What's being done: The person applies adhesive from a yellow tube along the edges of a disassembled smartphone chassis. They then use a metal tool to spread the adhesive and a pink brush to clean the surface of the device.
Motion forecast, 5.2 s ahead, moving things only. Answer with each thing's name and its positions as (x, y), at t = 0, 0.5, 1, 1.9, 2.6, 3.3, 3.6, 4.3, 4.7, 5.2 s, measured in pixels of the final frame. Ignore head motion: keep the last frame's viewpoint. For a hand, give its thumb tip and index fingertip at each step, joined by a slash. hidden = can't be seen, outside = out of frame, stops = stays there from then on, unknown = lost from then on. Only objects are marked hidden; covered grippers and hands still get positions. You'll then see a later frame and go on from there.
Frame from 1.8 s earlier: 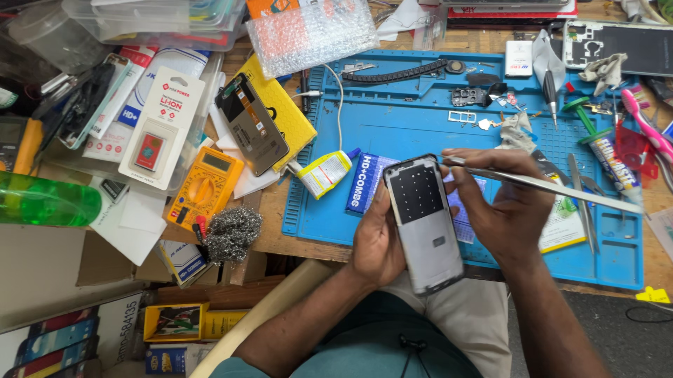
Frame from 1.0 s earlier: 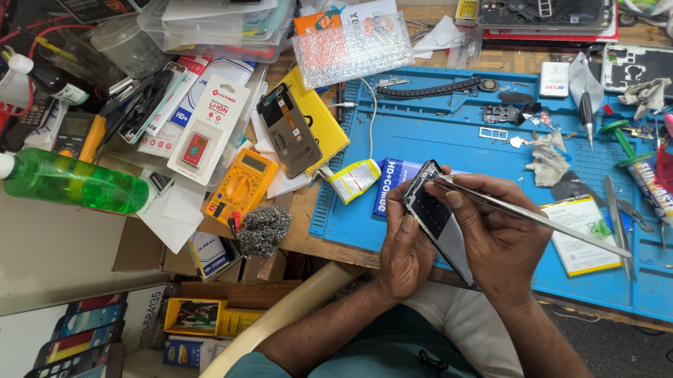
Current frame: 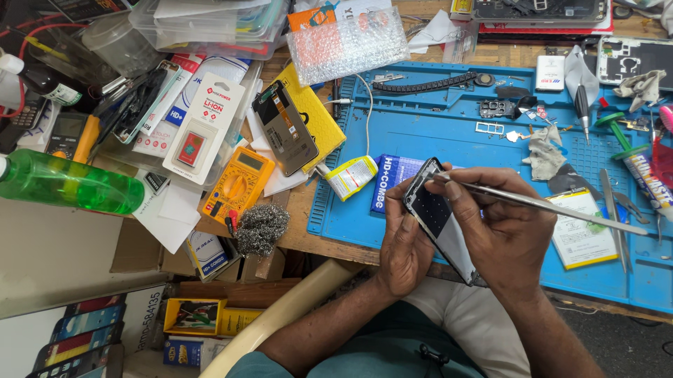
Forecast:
smartphone chassis: (440, 220) (440, 218) (439, 218) (441, 218) (441, 218) (437, 217) (439, 218) (449, 234) (444, 239) (445, 240)
metal tweezers: (542, 205) (550, 200) (545, 201) (549, 202) (550, 205) (534, 212) (534, 212) (562, 187) (454, 209) (449, 211)
left hand: (411, 215)/(418, 177) (411, 212)/(417, 175) (411, 212)/(419, 175) (412, 212)/(420, 174) (412, 211)/(420, 174) (408, 210)/(418, 171) (409, 209)/(419, 172) (407, 196)/(447, 172) (407, 194)/(449, 182) (409, 194)/(448, 188)
right hand: (451, 187)/(457, 173) (465, 178)/(468, 168) (457, 183)/(462, 170) (456, 186)/(463, 170) (457, 186)/(463, 171) (448, 194)/(455, 176) (449, 192)/(455, 176) (506, 156)/(502, 154) (459, 181)/(451, 167) (460, 187)/(455, 172)

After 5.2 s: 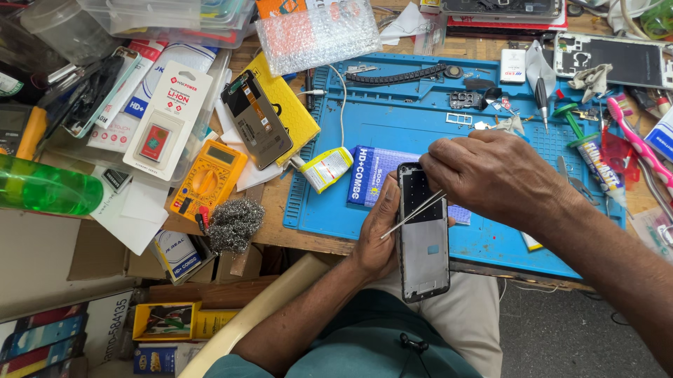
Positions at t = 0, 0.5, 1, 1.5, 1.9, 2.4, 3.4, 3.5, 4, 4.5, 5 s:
smartphone chassis: (423, 232) (422, 233) (419, 233) (408, 226) (398, 216) (374, 232) (401, 230) stops
metal tweezers: (429, 203) (430, 204) (434, 205) (497, 154) (515, 168) (469, 167) stops
pink toothbrush: (643, 147) (643, 147) (643, 147) (643, 147) (643, 147) (643, 147) (618, 144) (567, 169) (487, 174) (482, 178) (498, 173)
left hand: (387, 187)/(425, 180) (391, 186)/(427, 177) (389, 186)/(426, 180) (375, 177)/(428, 173) (355, 179)/(393, 157) (332, 205)/(364, 174) (370, 179)/(423, 174) (377, 180)/(429, 179) stops
right hand: (437, 178)/(432, 163) (441, 177)/(430, 161) (436, 183)/(431, 166) (483, 164)/(490, 166) (507, 187)/(506, 167) (541, 198)/(539, 174) (593, 189)/(594, 179) (578, 189)/(578, 178) (473, 183)/(455, 162) (458, 184)/(441, 171) (465, 181)/(450, 168)

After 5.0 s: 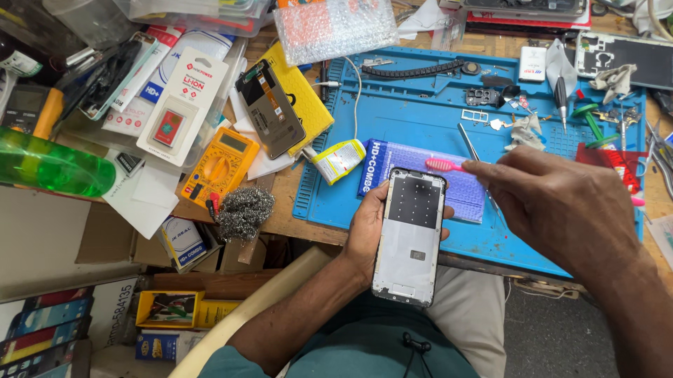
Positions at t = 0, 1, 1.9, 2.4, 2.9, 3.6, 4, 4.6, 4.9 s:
smartphone chassis: (409, 237) (412, 229) (408, 221) (381, 185) (392, 172) (406, 169) stops
metal tweezers: (471, 150) (471, 150) (471, 150) (471, 150) (471, 150) (471, 150) (471, 150) (489, 163) (564, 165)
pink toothbrush: (515, 181) (533, 186) (418, 193) (517, 170) (535, 177) (523, 184) (513, 233) (584, 193) (584, 193)
left hand: (390, 183)/(436, 187) (375, 188)/(420, 169) (377, 197)/(395, 164) (342, 148)/(386, 136) (360, 126)/(392, 130) (438, 211)/(445, 174) (420, 258)/(438, 239) (447, 266)/(460, 231) (444, 269)/(457, 233)
right hand: (478, 187)/(463, 172) (531, 200)/(529, 167) (429, 210)/(418, 172) (503, 169)/(511, 154) (508, 178)/(519, 173) (507, 188)/(521, 183) (496, 238)/(490, 224) (485, 209)/(490, 180) (548, 215)/(562, 171)

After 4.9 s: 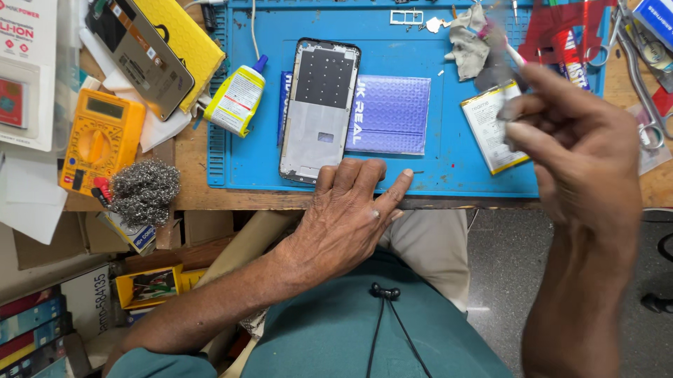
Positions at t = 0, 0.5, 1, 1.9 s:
metal tweezers: (512, 68) (544, 196) (507, 219) (501, 213)
right hand: (503, 133)/(518, 74) (466, 184)/(490, 165) (449, 192)/(461, 180) (442, 189)/(453, 177)

